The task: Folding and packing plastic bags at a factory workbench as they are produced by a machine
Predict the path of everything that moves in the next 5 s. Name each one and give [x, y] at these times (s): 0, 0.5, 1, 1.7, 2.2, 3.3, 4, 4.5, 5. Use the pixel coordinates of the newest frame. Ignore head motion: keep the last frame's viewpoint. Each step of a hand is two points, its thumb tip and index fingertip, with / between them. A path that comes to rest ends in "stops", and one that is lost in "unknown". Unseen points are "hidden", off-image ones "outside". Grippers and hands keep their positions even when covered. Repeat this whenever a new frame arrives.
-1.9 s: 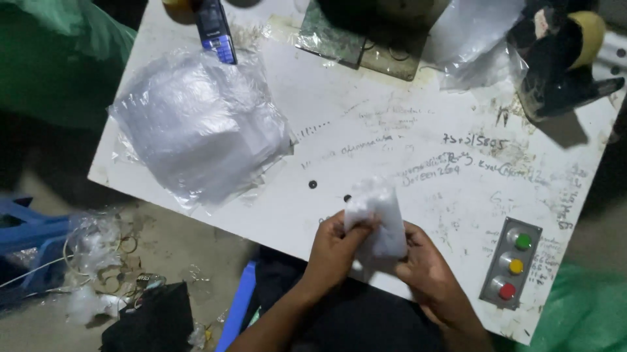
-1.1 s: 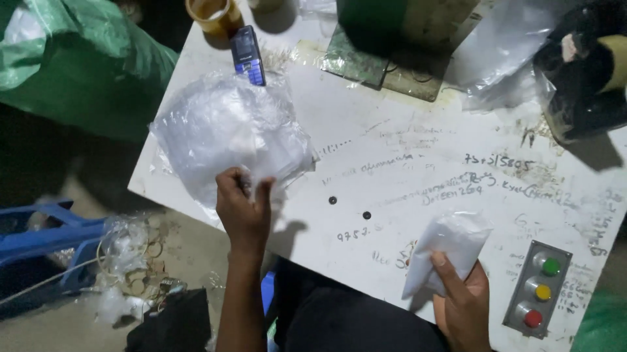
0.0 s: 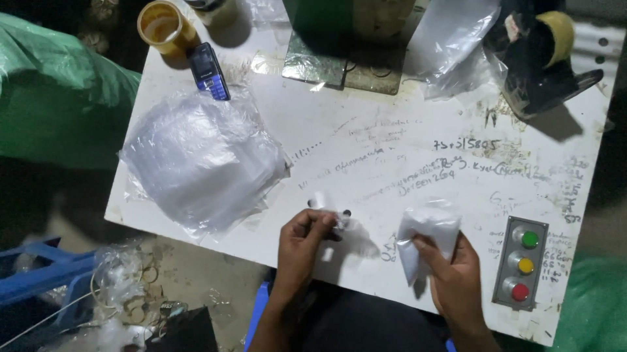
folded stack of clear plastic bags: [428, 238] [404, 251] [396, 241] [403, 208] [392, 215] [392, 247] [382, 229] [414, 248] [413, 255]
clear plastic wrapper bag: [328, 217] [365, 235] [360, 219] [398, 206] [392, 210] [392, 247] [382, 229] [414, 248] [413, 255]
left hand: [331, 218]/[327, 224] [343, 207]/[354, 226] [390, 232]/[381, 236] [399, 234]/[401, 213] [381, 205]/[388, 186] [377, 252]/[374, 253] [394, 254]/[390, 255] [408, 235]/[399, 234] [397, 239]/[394, 226]
right hand: [419, 244]/[427, 223] [396, 250]/[399, 233] [385, 253]/[388, 225] [428, 224]/[427, 209] [388, 244]/[401, 209] [484, 184]/[485, 175] [546, 140]/[539, 157] [420, 237]/[427, 259] [409, 242]/[422, 215]

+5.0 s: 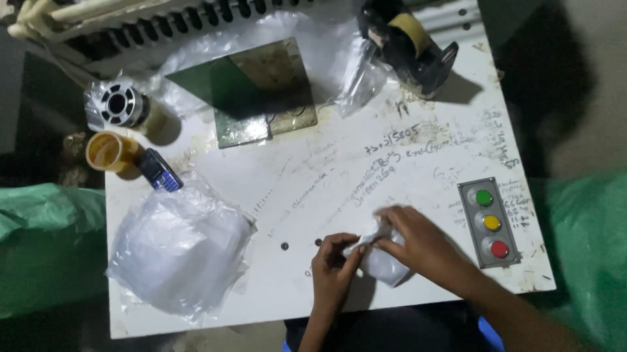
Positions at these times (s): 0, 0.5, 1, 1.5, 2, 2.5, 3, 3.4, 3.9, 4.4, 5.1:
stack of clear plastic bags: [335, 61] [335, 61] [335, 61] [324, 39] [441, 157] [378, 284] [383, 325] [416, 236] [380, 271] [399, 247] [385, 245]
stack of clear plastic bags: [196, 64] [196, 64] [196, 64] [186, 47] [323, 224] [320, 201] stops
clear plastic wrapper bag: hidden hidden hidden hidden hidden hidden hidden hidden hidden [188, 259] [212, 259]
left hand: [360, 248]/[355, 237] [363, 243]/[364, 237] [203, 141]/[214, 140] [153, 76]/[169, 84] [294, 201]/[292, 188] [374, 325]/[344, 281] [377, 351]/[364, 309] [378, 285]/[356, 256] [372, 291]/[356, 245] [202, 266]/[210, 267] [230, 264]/[227, 263]
right hand: [380, 244]/[381, 216] outside [446, 139]/[445, 125] [334, 52]/[352, 47] [456, 166]/[475, 154] [416, 330]/[405, 313] [407, 318]/[387, 311] [420, 261]/[429, 241] [393, 285]/[384, 258] [389, 257]/[392, 237] [380, 258]/[386, 235]

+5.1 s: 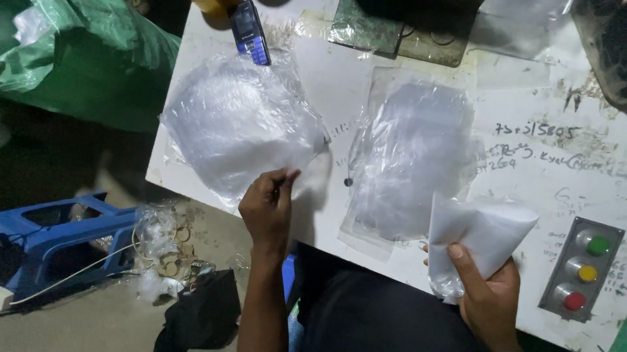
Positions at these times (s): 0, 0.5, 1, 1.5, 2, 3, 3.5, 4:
stack of clear plastic bags: [475, 240] [428, 252] [419, 244] [422, 244] [456, 254] [503, 235] [494, 243] [477, 274]
clear plastic wrapper bag: [274, 161] [367, 213] [401, 221] [416, 210] [431, 234] [504, 230] [497, 239] [477, 274]
left hand: [291, 175]/[288, 173] [383, 219]/[365, 221] [400, 198]/[395, 220] [432, 222]/[418, 231] [480, 287]/[478, 287] [483, 223]/[493, 211] [477, 237]/[486, 230] [479, 243]/[472, 241]
right hand: [454, 247]/[466, 227] [421, 261]/[425, 227] [422, 259]/[430, 236] [422, 265]/[412, 236] [451, 289]/[452, 280] [453, 292]/[470, 267] [460, 302]/[466, 272] [497, 270]/[496, 255]

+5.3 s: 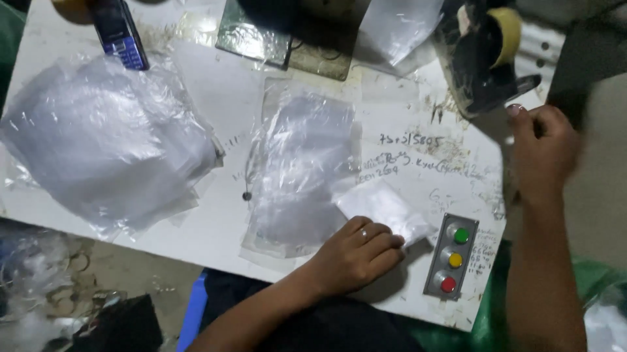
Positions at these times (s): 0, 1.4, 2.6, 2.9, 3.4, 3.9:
stack of clear plastic bags: [302, 168] [307, 153] [328, 197] [344, 298] [374, 246] [351, 261]
left hand: [398, 246]/[395, 249] [322, 204]/[297, 172] [316, 219]/[294, 218] [317, 323]/[313, 322] [315, 269]/[288, 225] [310, 260]/[311, 224]
right hand: [507, 107]/[510, 126] [539, 284]/[551, 284] [353, 250]/[398, 186] [362, 312]/[364, 285] [361, 263]/[365, 243] [344, 264]/[341, 242]

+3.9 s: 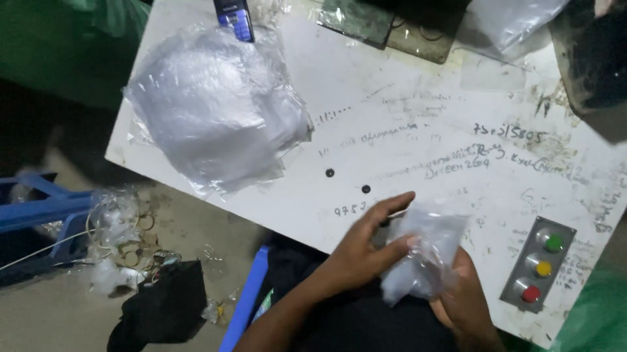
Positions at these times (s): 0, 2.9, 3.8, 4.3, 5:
stack of clear plastic bags: [426, 249] [438, 214] [420, 211] [414, 257] [419, 251]
clear plastic wrapper bag: hidden [434, 207] [420, 204] [412, 257] [417, 251]
right hand: [423, 249]/[419, 229] [457, 234]/[445, 230] [400, 261]/[414, 228] [424, 242]/[422, 229] [495, 199]/[487, 185]

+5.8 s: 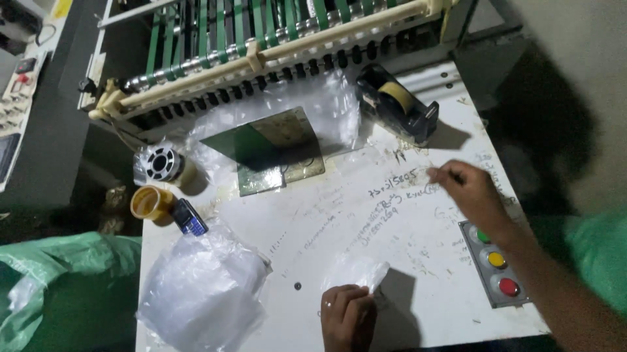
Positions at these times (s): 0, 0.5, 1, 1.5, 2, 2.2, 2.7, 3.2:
stack of clear plastic bags: [357, 277] [391, 294] [409, 303] hidden hidden hidden hidden hidden
clear plastic wrapper bag: [357, 277] [391, 294] [409, 303] hidden hidden hidden hidden hidden
left hand: [373, 296]/[369, 298] [375, 278]/[370, 282] [373, 295]/[368, 283] unknown
right hand: [431, 174]/[432, 186] [387, 277]/[416, 292] [404, 281]/[410, 269] outside outside [405, 248]/[396, 235] [355, 271]/[359, 284] [350, 260]/[360, 268]

